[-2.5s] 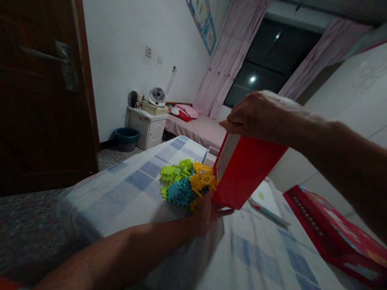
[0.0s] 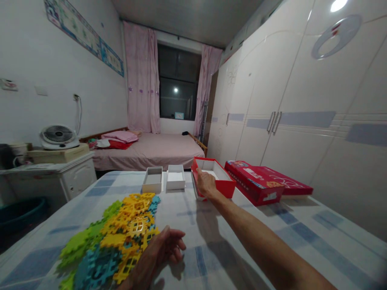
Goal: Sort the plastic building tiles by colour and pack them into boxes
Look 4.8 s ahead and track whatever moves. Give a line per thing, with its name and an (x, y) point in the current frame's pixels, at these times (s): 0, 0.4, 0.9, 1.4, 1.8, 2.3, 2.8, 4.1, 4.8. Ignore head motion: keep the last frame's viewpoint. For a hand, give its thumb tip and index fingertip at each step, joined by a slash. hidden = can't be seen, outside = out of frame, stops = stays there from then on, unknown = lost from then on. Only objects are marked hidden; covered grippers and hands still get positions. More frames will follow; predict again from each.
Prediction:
red printed shoebox with hinged lid: (253, 182) (253, 182) (252, 182) (253, 181) (260, 193) (291, 243) (290, 242) (308, 256) (288, 250)
left hand: (170, 225)/(182, 237) (172, 226)/(182, 238) (171, 226)/(182, 238) (170, 227)/(181, 237) (172, 227)/(180, 237) outside/(227, 267) (261, 261)/(280, 253) (282, 279)/(272, 269) (279, 285)/(269, 277)
right hand: (201, 176)/(198, 172) (193, 177)/(192, 176) (252, 184)/(254, 181) (256, 189)/(254, 184) (268, 201)/(268, 199) (295, 287)/(291, 282) (283, 271)/(275, 262) outside/(350, 202) (358, 286)/(333, 272)

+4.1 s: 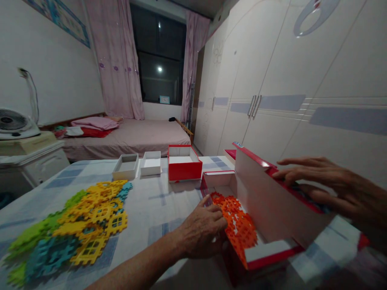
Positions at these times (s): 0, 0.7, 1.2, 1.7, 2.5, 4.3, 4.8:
red printed shoebox with hinged lid: (251, 222) (240, 219) (205, 223) (33, 261) hidden hidden (190, 211)
bunch of orange plastic tiles: (237, 224) (237, 224) (216, 232) (164, 221) (108, 212) (133, 228) (133, 228)
left hand: (227, 241)/(222, 235) (224, 246)/(217, 241) (201, 282)/(196, 270) (93, 214)/(113, 204) (82, 209)/(98, 201) (85, 209)/(96, 209) (88, 210)/(98, 200)
right hand: (310, 180)/(287, 176) (285, 239)/(271, 231) unknown

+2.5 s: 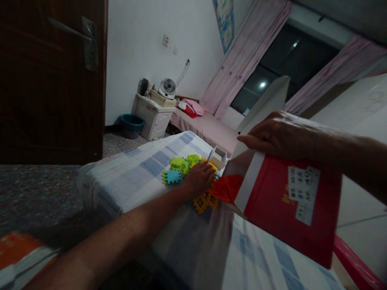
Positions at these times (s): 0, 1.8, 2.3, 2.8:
red printed shoebox with hinged lid: (278, 185) (299, 211) (365, 279) outside
bunch of orange plastic tiles: (226, 189) (210, 206) stops
left hand: (215, 174)/(217, 174) (214, 175)/(213, 178) (214, 177)/(216, 173) (223, 199)/(236, 198)
right hand: (239, 139)/(263, 147) (265, 176)/(283, 180) unknown

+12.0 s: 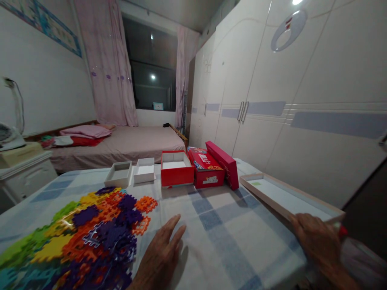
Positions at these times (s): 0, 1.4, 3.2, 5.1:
shallow beige box tray: (290, 201) (236, 181) stops
pile of colourful plastic tiles: (76, 240) (76, 240) (122, 236) (115, 239)
left hand: (173, 241)/(184, 228) (146, 245)/(156, 226) (89, 208)/(91, 196) unknown
right hand: (293, 218)/(298, 224) (237, 198)/(235, 198) (187, 207)/(182, 202) (280, 195)/(286, 194)

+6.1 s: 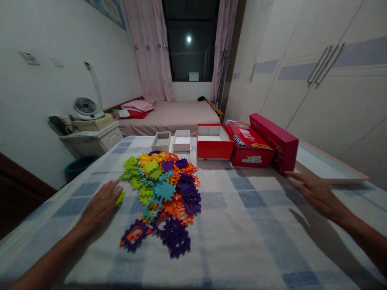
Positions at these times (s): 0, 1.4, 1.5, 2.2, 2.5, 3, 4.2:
pile of colourful plastic tiles: (162, 192) (171, 195) (171, 197) (175, 185) (184, 188) (183, 190) (183, 193)
bunch of orange plastic tiles: (177, 206) (177, 206) (178, 212) (194, 195) (196, 199) stops
bunch of purple plastic tiles: (186, 196) (186, 196) (186, 196) (208, 192) (212, 194) stops
left hand: (116, 199)/(122, 192) (143, 267)/(154, 208) (157, 265)/(167, 207) (201, 194)/(202, 175) (145, 153)/(142, 152) (161, 155)/(161, 152) (183, 151)/(179, 160)
right hand: (292, 179)/(285, 175) (226, 188)/(223, 181) (226, 189)/(223, 180) (229, 187)/(223, 180) stops

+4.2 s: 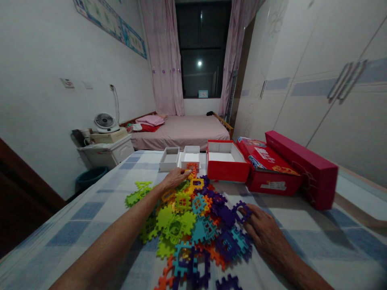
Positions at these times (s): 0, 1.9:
left hand: (192, 171)/(187, 180) (212, 178)/(206, 185)

